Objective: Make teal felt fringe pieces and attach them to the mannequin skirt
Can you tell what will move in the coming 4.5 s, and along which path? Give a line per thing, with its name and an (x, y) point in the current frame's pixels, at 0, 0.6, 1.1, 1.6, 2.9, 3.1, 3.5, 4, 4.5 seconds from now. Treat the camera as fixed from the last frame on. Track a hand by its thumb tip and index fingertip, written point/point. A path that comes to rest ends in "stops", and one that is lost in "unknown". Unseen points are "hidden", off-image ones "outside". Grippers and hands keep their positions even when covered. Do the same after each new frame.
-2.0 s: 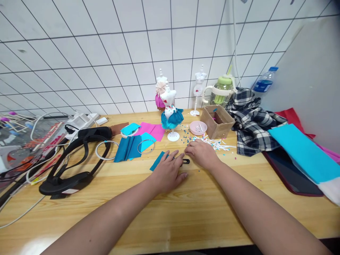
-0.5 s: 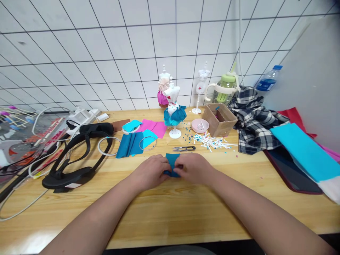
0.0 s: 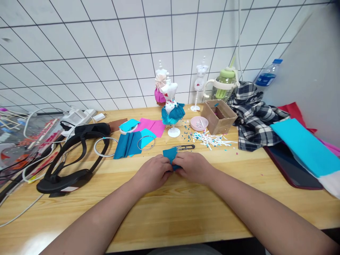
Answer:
left hand: (171, 172)/(173, 174) (170, 170)/(173, 171) (170, 167)/(176, 168) (171, 166)/(175, 166) (170, 166)/(171, 167) stops
right hand: (177, 170)/(177, 168) (177, 167)/(178, 169) (178, 166)/(178, 167) (178, 164)/(177, 165) (178, 164)/(180, 164) (182, 163)/(184, 161) (177, 165)/(177, 166) stops

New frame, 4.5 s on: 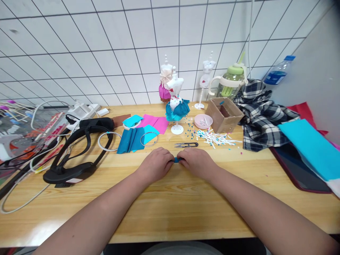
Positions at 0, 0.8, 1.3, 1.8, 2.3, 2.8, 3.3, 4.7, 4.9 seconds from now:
small teal fabric piece: (176, 160) (179, 160) (176, 162) (179, 150) (174, 152) (175, 153) (171, 153) (169, 158) (167, 158)
left hand: (172, 162)/(174, 163) (171, 160)/(170, 161) (172, 161)/(172, 162) (177, 152)/(176, 146) (172, 149)/(173, 148) (172, 154)/(176, 154) (175, 156)/(177, 150) (173, 157)/(175, 158) (173, 156)/(174, 158)
right hand: (181, 160)/(181, 161) (180, 162)/(179, 159) (178, 162)/(179, 163) (180, 148)/(179, 149) (176, 151)/(174, 148) (176, 154)/(176, 153) (178, 153)/(179, 155) (190, 146)/(190, 147) (190, 144)/(188, 145)

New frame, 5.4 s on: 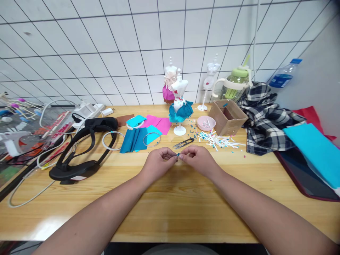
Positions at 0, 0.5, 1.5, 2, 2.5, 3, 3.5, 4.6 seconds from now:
small teal fabric piece: (177, 156) (175, 154) (175, 153) (178, 154) (175, 151) (171, 153) (170, 162) (174, 167)
left hand: (177, 158)/(177, 159) (177, 156)/(175, 157) (175, 153)/(175, 153) (178, 155)/(178, 157) (175, 152)/(175, 152) (174, 153)/(175, 154) (174, 161)/(176, 164) (181, 162)/(179, 166)
right hand: (180, 157)/(180, 158) (179, 156)/(180, 158) (179, 156)/(181, 157) (180, 155)/(183, 157) (178, 155)/(178, 151) (180, 155)/(180, 155) (179, 161)/(179, 163) (180, 160)/(179, 159)

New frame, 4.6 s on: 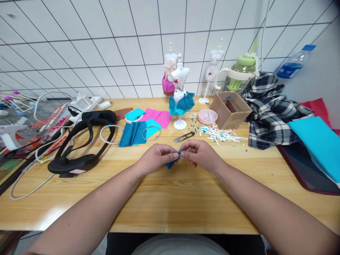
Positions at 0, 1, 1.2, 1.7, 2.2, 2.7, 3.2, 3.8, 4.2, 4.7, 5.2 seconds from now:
small teal fabric piece: (173, 161) (174, 160) (174, 155) (178, 154) (177, 155) (181, 159) stops
thin tape ring: (151, 133) (151, 133) (151, 133) (151, 133) (151, 133) (152, 131) (164, 132) (169, 142) stops
left hand: (181, 156)/(179, 160) (178, 154)/(179, 158) (176, 146)/(180, 152) (179, 152)/(178, 154) (180, 152)/(177, 154) (161, 141)/(162, 140) (164, 141)/(164, 142) (176, 155)/(179, 152) stops
right hand: (179, 154)/(179, 153) (178, 156)/(178, 151) (179, 155)/(181, 152) (182, 149)/(178, 145) (180, 152)/(178, 143) (183, 157)/(183, 156) (185, 148)/(184, 139) (180, 150)/(180, 145) (182, 151)/(184, 150) (182, 149)/(182, 146) (184, 147)/(182, 144)

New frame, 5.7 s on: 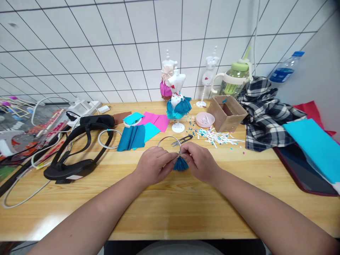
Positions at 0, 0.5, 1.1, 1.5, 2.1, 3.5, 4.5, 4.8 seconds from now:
thin tape ring: (169, 147) (167, 143) (213, 91) (221, 89) (228, 107) stops
white tape ring: (110, 139) (110, 139) (110, 139) (110, 139) (110, 137) (175, 153) (172, 153) (175, 151)
left hand: (174, 160)/(177, 157) (172, 160)/(179, 157) (167, 149)/(170, 139) (165, 146)/(167, 140) (115, 144)/(115, 146) (174, 167)/(181, 164) (161, 156)/(165, 150) (163, 156)/(169, 152)
right hand: (182, 154)/(182, 157) (182, 159)/(177, 152) (226, 93)/(222, 97) (230, 93)/(226, 94) (216, 131)/(210, 128) (182, 156)/(172, 148) (182, 154)/(184, 155) (186, 149)/(185, 153)

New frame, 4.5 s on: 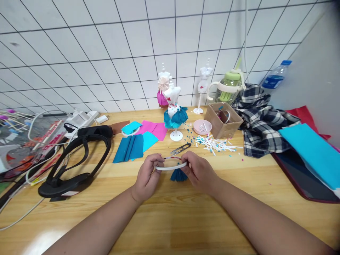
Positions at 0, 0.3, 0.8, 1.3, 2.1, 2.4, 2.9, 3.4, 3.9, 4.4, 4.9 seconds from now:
white tape ring: (171, 164) (174, 162) (173, 161) (173, 162) (177, 166) (177, 165) (164, 159) (166, 161) (167, 160) (166, 161) (147, 148)
left hand: (160, 168)/(163, 162) (161, 169)/(168, 164) (163, 168)/(171, 165) (168, 170)/(175, 166) (167, 181)/(178, 176) (167, 183)/(179, 177) (170, 175)/(176, 173) (173, 176)/(173, 178) (174, 174)/(172, 177) (170, 170)/(167, 177) (153, 152)/(151, 150)
right hand: (181, 165)/(182, 166) (185, 160)/(184, 163) (182, 161)/(177, 157) (184, 163)/(178, 151) (183, 156)/(179, 159) (183, 156)/(180, 160) (184, 160)/(183, 151) (177, 169)/(176, 164) (177, 170)/(179, 166) (179, 168)/(178, 171) (187, 158)/(188, 163)

